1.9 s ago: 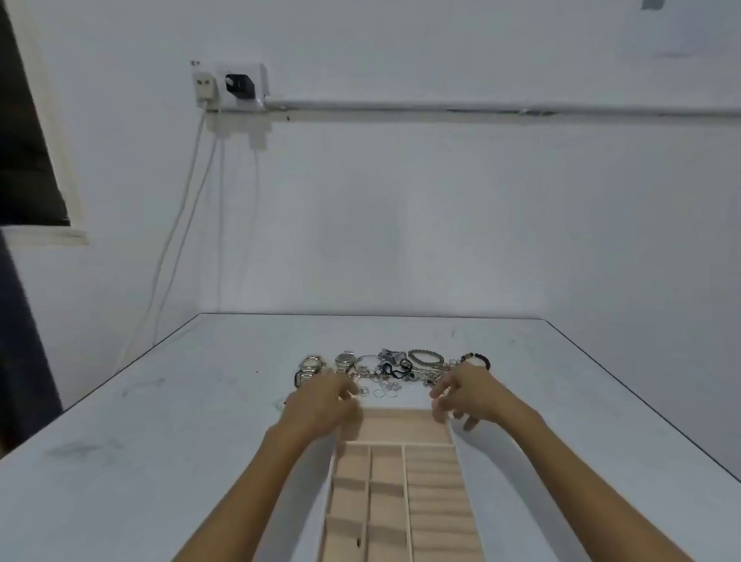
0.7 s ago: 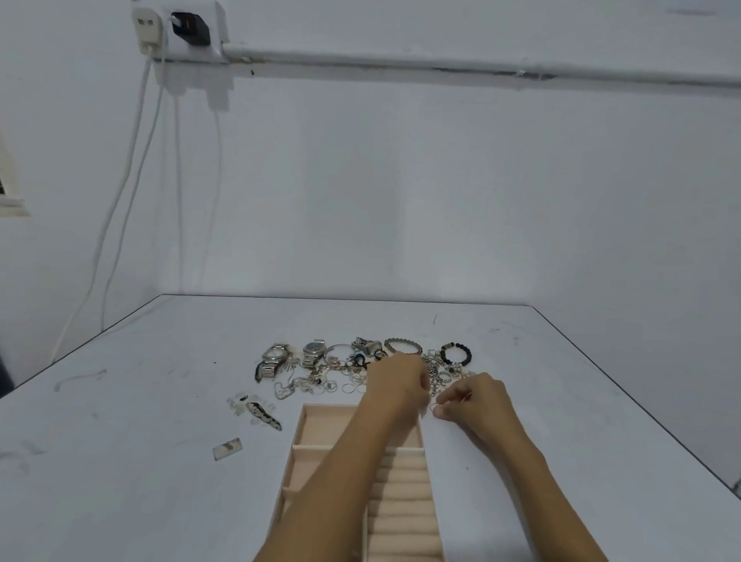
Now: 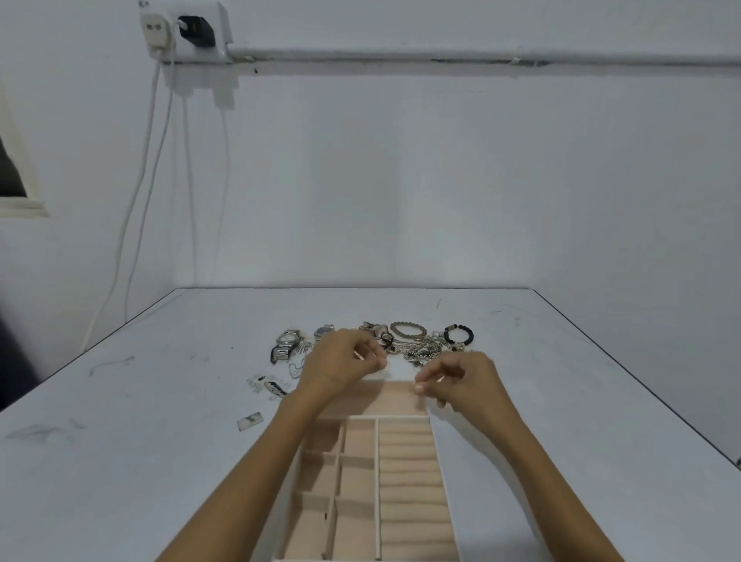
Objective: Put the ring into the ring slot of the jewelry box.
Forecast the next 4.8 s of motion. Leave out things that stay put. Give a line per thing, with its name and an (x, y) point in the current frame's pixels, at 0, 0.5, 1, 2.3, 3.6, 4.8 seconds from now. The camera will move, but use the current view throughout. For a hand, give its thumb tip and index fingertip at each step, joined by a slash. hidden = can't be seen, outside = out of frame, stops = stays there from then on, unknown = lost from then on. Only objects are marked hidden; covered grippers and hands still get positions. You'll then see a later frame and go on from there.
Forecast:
thin metal ring: (417, 388) (413, 431) stops
thin metal ring: (384, 365) (372, 386) (391, 413) (394, 431) stops
left hand: (389, 362)/(386, 362) (372, 385)/(371, 384) (395, 410)/(393, 402) (382, 382)/(387, 381) (351, 362)/(350, 356) (402, 424)/(399, 423)
right hand: (414, 391)/(419, 385) (409, 429)/(413, 427) (410, 439)/(409, 410) (447, 401)/(445, 376) (372, 361)/(382, 339) (438, 375)/(443, 374)

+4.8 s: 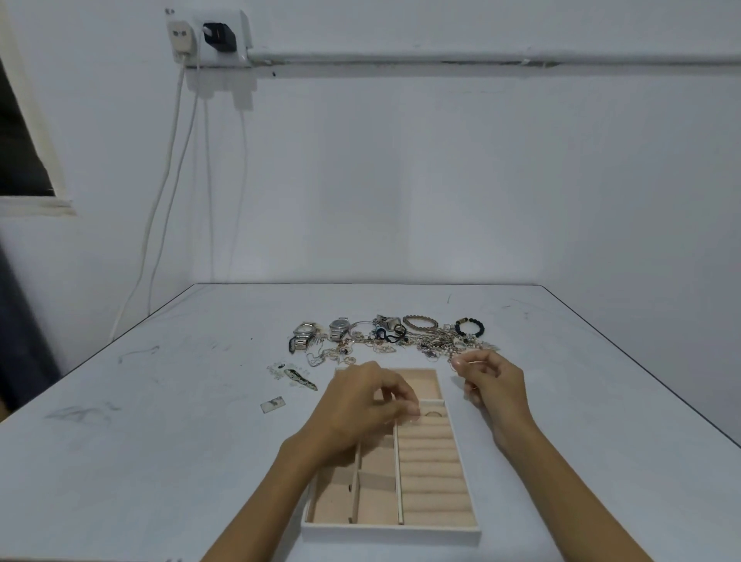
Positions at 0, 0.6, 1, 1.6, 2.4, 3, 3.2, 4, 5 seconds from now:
thin metal ring: (454, 360) (447, 366) (435, 395) (431, 421) (433, 421) (436, 426) stops
left hand: (420, 405)/(416, 405) (415, 411)/(420, 408) (408, 419)/(414, 411) (314, 394)/(325, 372) (317, 394)/(327, 376) (319, 389)/(330, 379) (327, 356)/(339, 347) (430, 353)/(427, 349) (411, 345)/(403, 339)
right hand: (452, 362)/(457, 362) (443, 367)/(449, 366) (431, 397)/(436, 391) (437, 420)/(429, 424) (444, 416)/(430, 423) (451, 366)/(440, 371) (443, 366)/(443, 368) (444, 363)/(444, 364) (440, 355)/(444, 351)

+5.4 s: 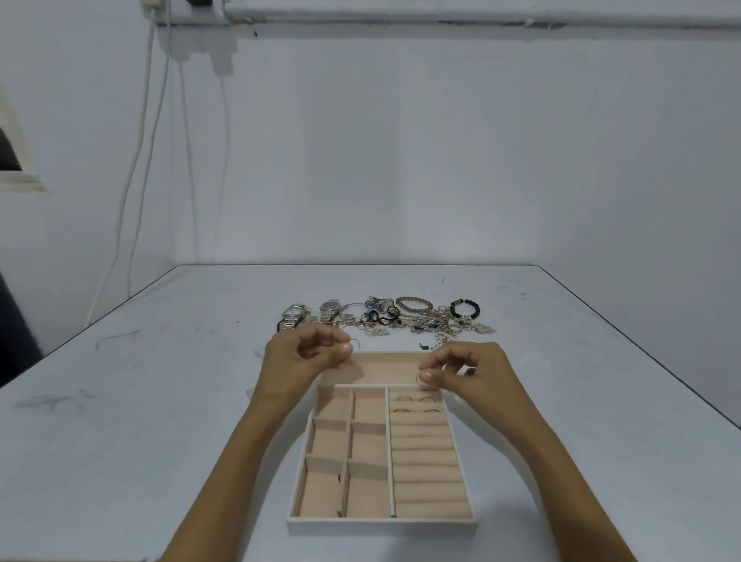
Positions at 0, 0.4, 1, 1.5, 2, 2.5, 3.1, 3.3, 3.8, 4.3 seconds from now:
ring with small stones: (421, 379) (426, 417) (429, 422) stops
thin metal ring: (353, 345) (379, 367) (394, 391) (408, 409) (408, 421) stops
left hand: (349, 350)/(348, 340) (372, 370)/(374, 361) (391, 388)/(391, 378) (409, 407)/(408, 399) (410, 416)/(414, 411) (404, 420)/(408, 408) (315, 324)/(319, 322) (322, 333)/(327, 330) (302, 334)/(312, 332) (326, 330)/(333, 321)
right hand: (420, 376)/(421, 372) (422, 420)/(424, 414) (436, 433)/(427, 427) (445, 382)/(446, 356) (446, 382)/(446, 354) (445, 382)/(446, 354) (447, 381)/(446, 355) (448, 381)/(446, 361) (342, 339)/(338, 331) (349, 340)/(349, 332)

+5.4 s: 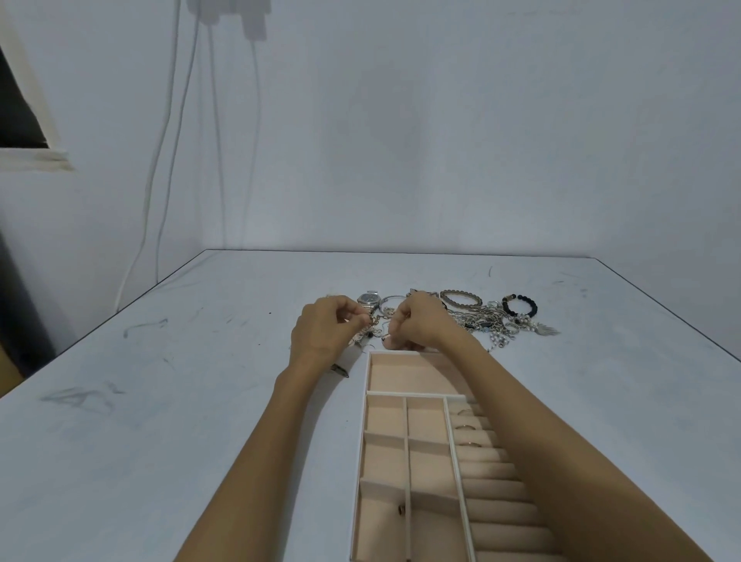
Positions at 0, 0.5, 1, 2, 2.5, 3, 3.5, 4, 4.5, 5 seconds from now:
thin silver ring: (386, 338) (455, 340) (512, 457) stops
thin silver ring: (370, 319) (371, 304) (393, 321) (415, 348) (451, 386) (472, 450) (476, 454) stops
left hand: (368, 315)/(365, 317) (368, 300)/(368, 303) (390, 321)/(393, 321) (410, 347)/(414, 348) (449, 384)/(449, 381) (485, 451)/(482, 440) (488, 456)/(489, 450) (483, 457)/(489, 452) (484, 470)/(489, 429) (366, 338)/(377, 338)
right hand: (392, 345)/(396, 336) (457, 338)/(458, 335) (510, 449)/(515, 454) (504, 464)/(512, 443) (541, 407)/(525, 382) (525, 419)/(522, 381) stops

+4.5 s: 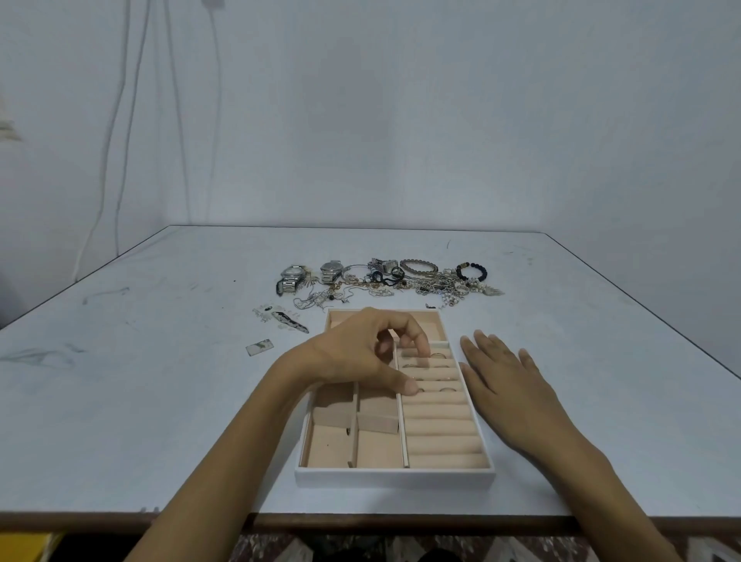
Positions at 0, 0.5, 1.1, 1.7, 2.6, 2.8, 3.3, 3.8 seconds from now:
thin silver ring: hidden hidden hidden hidden (384, 288) (384, 289) (382, 284) (408, 295)
thin silver ring: hidden hidden hidden (310, 305) (290, 291) (292, 291) (295, 290) (335, 285)
thin silver chain necklace: (321, 298) (321, 298) (321, 298) (326, 292) (332, 293) (338, 298) stops
left hand: (421, 394)/(426, 361) (326, 300)/(336, 300) (316, 292)/(312, 294) (309, 306)/(306, 304) (289, 290)/(287, 290) (291, 290)/(289, 289) (293, 290)/(291, 288) (333, 284)/(327, 278)
right hand: (462, 358)/(462, 329) (462, 359)/(462, 329) (458, 317)/(447, 314) (364, 293)/(348, 292) (393, 293)/(380, 285) (398, 298)/(388, 291) (388, 283)/(386, 284) (412, 300)/(415, 292)

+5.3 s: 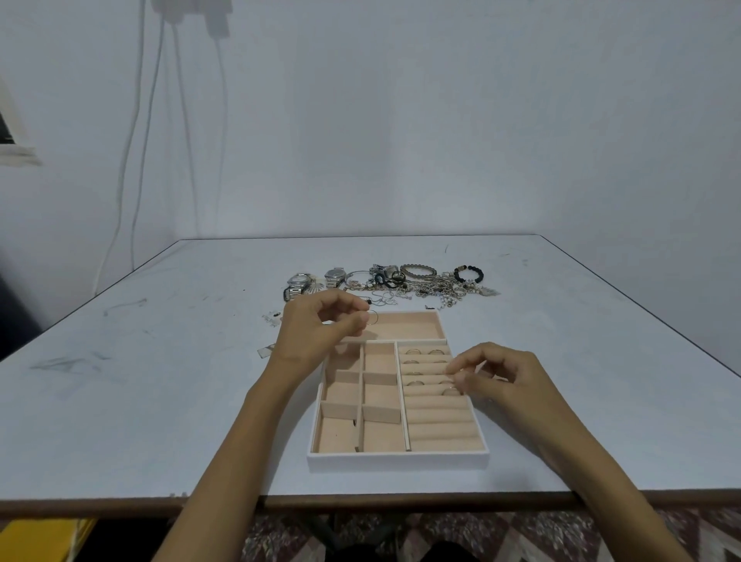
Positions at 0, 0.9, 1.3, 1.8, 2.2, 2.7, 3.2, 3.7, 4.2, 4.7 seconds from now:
thin silver ring: (372, 317) (419, 382) (421, 393) stops
left hand: (364, 317)/(363, 309) (419, 380)/(419, 370) (423, 388)/(426, 380) (421, 391)/(425, 386) (408, 351)/(412, 344) (323, 307)/(330, 304) (299, 305)/(307, 303) (292, 300)/(297, 296) stops
right hand: (452, 375)/(448, 378) (467, 366)/(458, 341) (466, 366)/(457, 340) (465, 366)/(458, 340) (463, 369)/(455, 343) (402, 291)/(392, 291) (395, 290)/(387, 290) (411, 279)/(400, 280) (399, 292)/(402, 292) (412, 291)/(408, 292)

